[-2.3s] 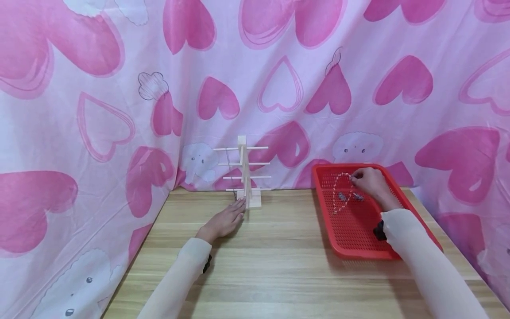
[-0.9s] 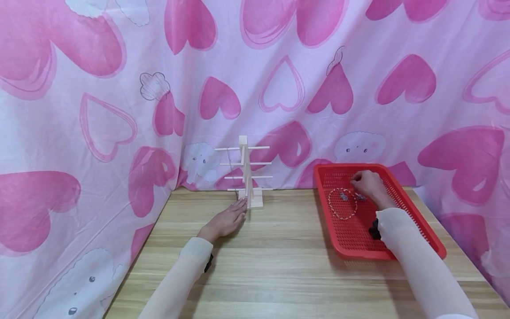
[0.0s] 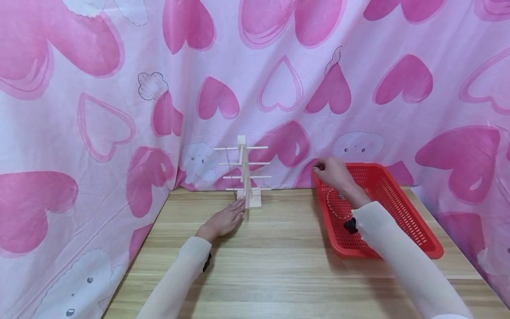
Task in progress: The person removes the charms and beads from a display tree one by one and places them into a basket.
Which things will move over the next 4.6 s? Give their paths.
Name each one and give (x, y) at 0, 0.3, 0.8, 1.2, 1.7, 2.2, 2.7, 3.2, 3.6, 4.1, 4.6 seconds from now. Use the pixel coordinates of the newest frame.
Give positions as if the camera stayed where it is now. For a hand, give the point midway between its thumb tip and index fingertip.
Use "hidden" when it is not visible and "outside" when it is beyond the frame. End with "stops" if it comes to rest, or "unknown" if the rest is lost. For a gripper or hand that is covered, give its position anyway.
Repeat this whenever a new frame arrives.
left hand: (245, 209) (245, 209) (245, 209) (245, 208) (244, 209) (244, 208) (243, 204) (226, 172) (222, 157) (227, 152) (227, 154)
right hand: (315, 169) (295, 172) (270, 182) (257, 194) (254, 206) (252, 212) (252, 212) unknown

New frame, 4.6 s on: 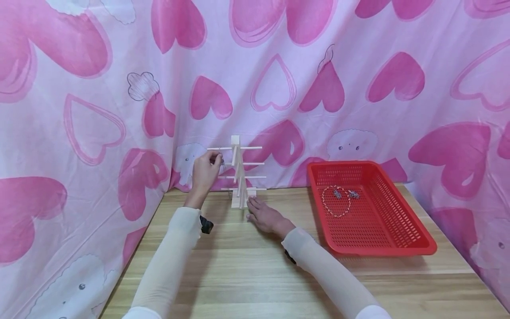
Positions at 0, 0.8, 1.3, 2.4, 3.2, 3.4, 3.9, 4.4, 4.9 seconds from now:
thin chain necklace with pendant: (224, 174) (223, 174) (218, 174) (209, 178) (210, 179) (211, 179) (213, 182) (221, 183) (235, 184)
left hand: (221, 155) (218, 151) (209, 149) (200, 149) (200, 150) (201, 150) (205, 150) (213, 150) (229, 147)

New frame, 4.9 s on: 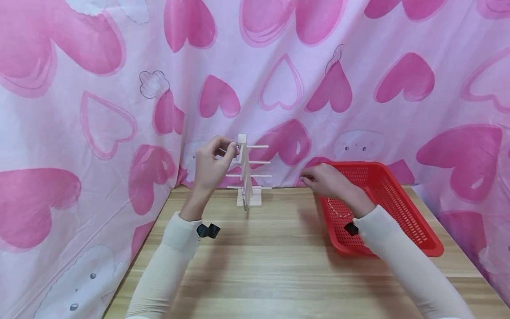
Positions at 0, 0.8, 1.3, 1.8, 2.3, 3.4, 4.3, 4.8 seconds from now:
thin chain necklace with pendant: (241, 182) (273, 176) (291, 171) (305, 167) (313, 163) (347, 170) (365, 189) (372, 203)
left hand: (236, 144) (273, 139) (296, 133) (312, 128) (323, 125) (360, 133) (381, 156) (391, 173)
right hand: (301, 184) (345, 179) (370, 185) (393, 193) (397, 200) stops

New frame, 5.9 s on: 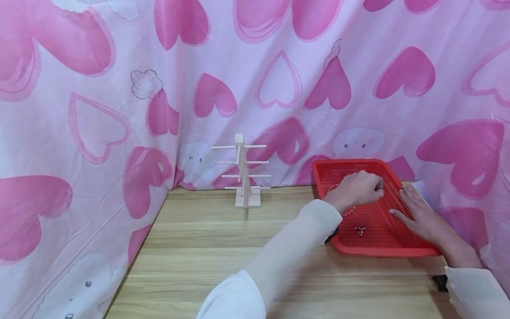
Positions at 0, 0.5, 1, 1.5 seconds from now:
left hand: (385, 196) (381, 208) (379, 219) (376, 220)

